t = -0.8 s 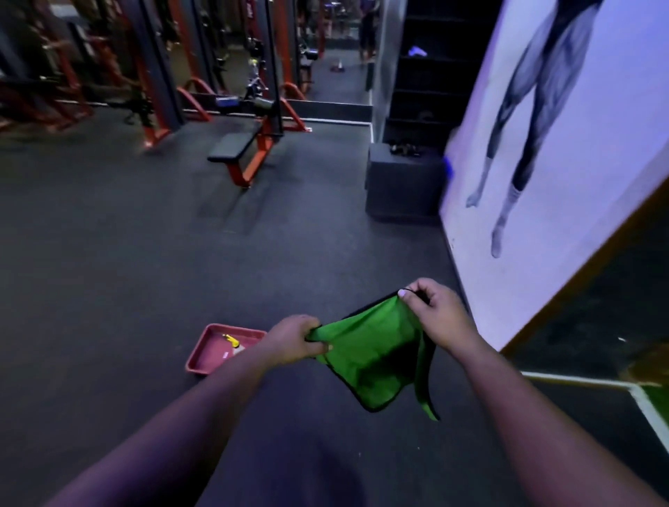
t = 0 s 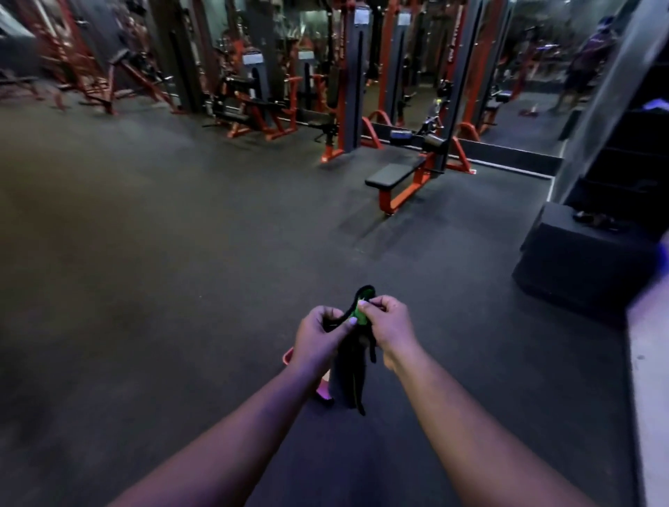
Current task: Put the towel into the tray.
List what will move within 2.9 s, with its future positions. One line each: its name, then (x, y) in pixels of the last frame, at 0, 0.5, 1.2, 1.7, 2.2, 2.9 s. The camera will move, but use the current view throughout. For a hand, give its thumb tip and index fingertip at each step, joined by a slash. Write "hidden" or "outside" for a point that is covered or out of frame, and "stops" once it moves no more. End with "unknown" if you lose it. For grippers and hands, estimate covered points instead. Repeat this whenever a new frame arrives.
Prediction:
green and black towel: (355, 345) (277, 306) (263, 238) (278, 200) (290, 243) (305, 312)
left hand: (355, 325)/(341, 324) (276, 282)/(272, 277) (242, 211)/(248, 208) (266, 189)/(282, 203) (284, 242)/(283, 244) (297, 311)/(298, 307)
right hand: (360, 305)/(366, 309) (285, 267)/(293, 273) (278, 215)/(285, 200) (294, 188)/(288, 190) (299, 238)/(302, 238) (315, 312)/(316, 314)

